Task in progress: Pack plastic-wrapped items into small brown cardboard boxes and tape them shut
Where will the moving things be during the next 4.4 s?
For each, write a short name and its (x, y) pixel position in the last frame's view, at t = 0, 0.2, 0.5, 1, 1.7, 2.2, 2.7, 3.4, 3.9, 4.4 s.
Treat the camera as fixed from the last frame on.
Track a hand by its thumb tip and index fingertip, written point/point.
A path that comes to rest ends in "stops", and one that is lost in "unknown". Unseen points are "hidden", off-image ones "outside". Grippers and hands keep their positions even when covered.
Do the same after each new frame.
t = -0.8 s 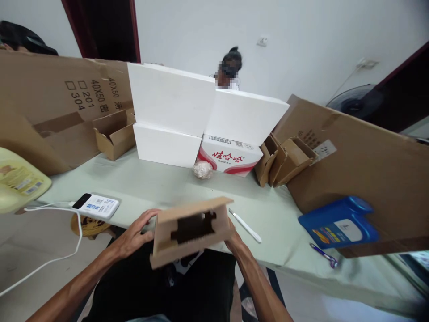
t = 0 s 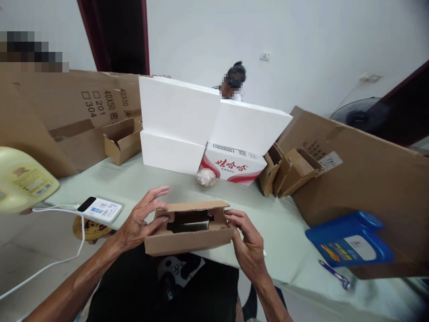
small brown cardboard box: (190, 229) (185, 238) (179, 242) (181, 239) (206, 227) (216, 227) (210, 223) outside (339, 186) (305, 170)
left hand: (165, 214)/(167, 213) (166, 212)/(166, 218) (159, 215)/(161, 227) (165, 232)/(156, 226) (167, 232)/(165, 200) (179, 224)/(171, 193) (189, 200)/(164, 168) (173, 219)/(173, 216) unknown
right hand: (233, 223)/(224, 219) (223, 233)/(205, 227) (201, 257)/(196, 231) (206, 253)/(201, 229) (240, 239)/(236, 215) (263, 236)/(252, 216) (231, 247)/(229, 229) (377, 231)/(350, 236) (328, 204)/(319, 208) (287, 176)/(289, 180)

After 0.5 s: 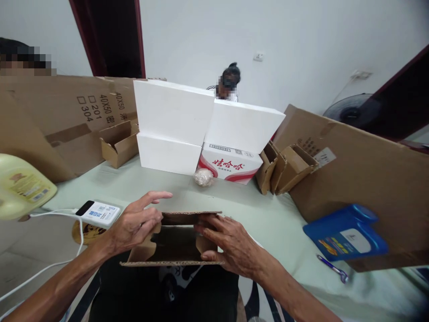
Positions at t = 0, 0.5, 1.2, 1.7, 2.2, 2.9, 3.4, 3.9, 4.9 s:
small brown cardboard box: (176, 240) (177, 240) (205, 226) (216, 225) (211, 222) (427, 197) (335, 180) (299, 166) (276, 169)
left hand: (155, 215)/(158, 227) (163, 232)/(154, 226) (164, 231)/(162, 201) (176, 224)/(168, 193) (186, 200)/(161, 168) (172, 220)/(172, 216) unknown
right hand: (198, 255)/(193, 230) (203, 251)/(199, 228) (237, 236)/(232, 212) (259, 232)/(248, 213) (228, 245)/(226, 227) (367, 223)/(343, 229) (322, 199)/(315, 203) (282, 173)/(285, 177) (250, 244)/(250, 238)

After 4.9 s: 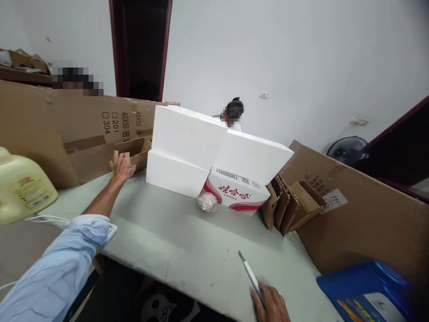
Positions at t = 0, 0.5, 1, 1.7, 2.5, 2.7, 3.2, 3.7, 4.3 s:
small brown cardboard box: (133, 156) (128, 158) (141, 186) (190, 247) (205, 233) (209, 239) (199, 276) (199, 254) (196, 249)
left hand: (136, 164)/(133, 156) (121, 164)/(123, 165) (128, 211)/(129, 214) (145, 265)/(147, 276) (151, 237)/(158, 222) (154, 233)/(162, 219) (168, 265)/(181, 213) (172, 263)/(177, 226) (180, 254)/(181, 214)
right hand: (254, 293)/(254, 284) (264, 284)/(263, 283) (267, 284)/(266, 284) (216, 281)/(219, 260) (239, 248)/(236, 252) (246, 236)/(244, 243) (216, 247)/(216, 257) (231, 234)/(228, 238) (209, 249)/(204, 232)

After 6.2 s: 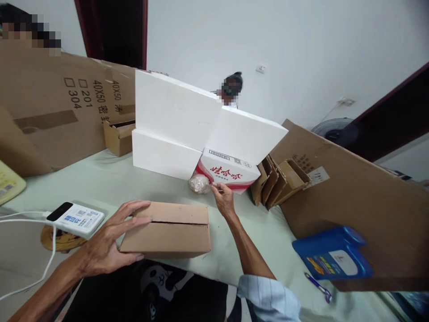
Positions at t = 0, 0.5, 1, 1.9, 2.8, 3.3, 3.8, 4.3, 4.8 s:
small brown cardboard box: (168, 229) (166, 231) (167, 228) (165, 231) (165, 231) (158, 192) (156, 189) stops
plastic-wrapped ball: (199, 183) (199, 183) (199, 183) (199, 183) (198, 184) (198, 185) (202, 207) (200, 238) (200, 236)
left hand: (140, 245)/(152, 220) (138, 242)/(152, 219) (140, 238)/(153, 216) (138, 242)/(151, 219) (138, 241)/(151, 220) (144, 192)/(142, 171) (180, 224)/(186, 215) (203, 225)/(203, 216) (203, 228)/(202, 221)
right hand: (212, 184)/(212, 188) (203, 185)/(206, 186) (202, 185)/(205, 183) (206, 187)/(205, 186) (199, 188)/(204, 179) (198, 196)/(205, 180) (204, 221)/(209, 202) (191, 257)/(212, 231) (190, 251)/(210, 230)

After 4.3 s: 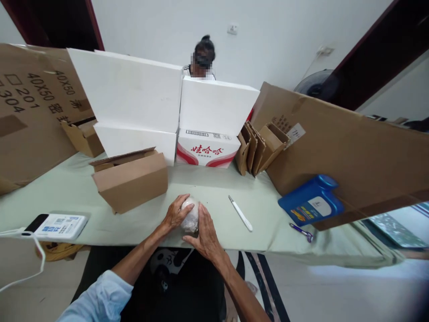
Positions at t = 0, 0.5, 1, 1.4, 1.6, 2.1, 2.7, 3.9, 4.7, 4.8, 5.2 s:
plastic-wrapped ball: (190, 216) (190, 214) (191, 210) (191, 211) (190, 211) (187, 207) (191, 219) (180, 228) (184, 211) (187, 213) (182, 219)
left hand: (191, 204)/(191, 195) (192, 206)/(191, 200) (195, 219)/(193, 196) (191, 219)/(192, 201) (191, 219)/(193, 202) (190, 210)/(185, 195) (187, 209)/(186, 208) (185, 197)/(175, 212) (166, 186)/(176, 202) (168, 186)/(178, 201) (183, 191)/(173, 207)
right hand: (185, 234)/(199, 207) (184, 229)/(198, 206) (189, 223)/(201, 203) (188, 225)/(198, 203) (189, 223)/(197, 204) (201, 215)/(209, 204) (207, 212)/(201, 211) (192, 204)/(194, 219) (202, 200)/(197, 210) (202, 202)/(200, 216) (200, 200)/(202, 217)

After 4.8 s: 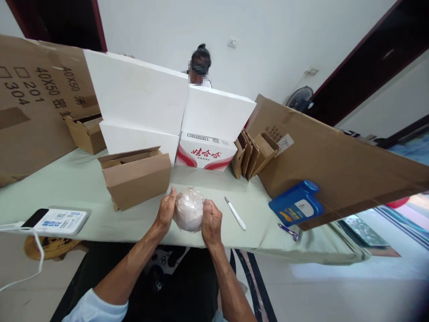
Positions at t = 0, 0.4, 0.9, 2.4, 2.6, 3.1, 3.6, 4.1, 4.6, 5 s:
plastic-wrapped ball: (190, 210) (186, 216) (188, 219) (191, 216) (185, 226) (192, 217) (188, 217) (191, 211) (186, 210) (190, 203)
left hand: (173, 185)/(181, 199) (189, 189)/(176, 205) (185, 191)/(180, 208) unknown
right hand: (205, 200)/(201, 213) (203, 198)/(203, 214) (197, 193)/(202, 212) (186, 226)/(193, 205) (182, 231)/(185, 206) (187, 223)/(195, 200) (204, 222)/(202, 193) (210, 210)/(198, 198) (217, 199)/(205, 194) (202, 212)/(206, 192)

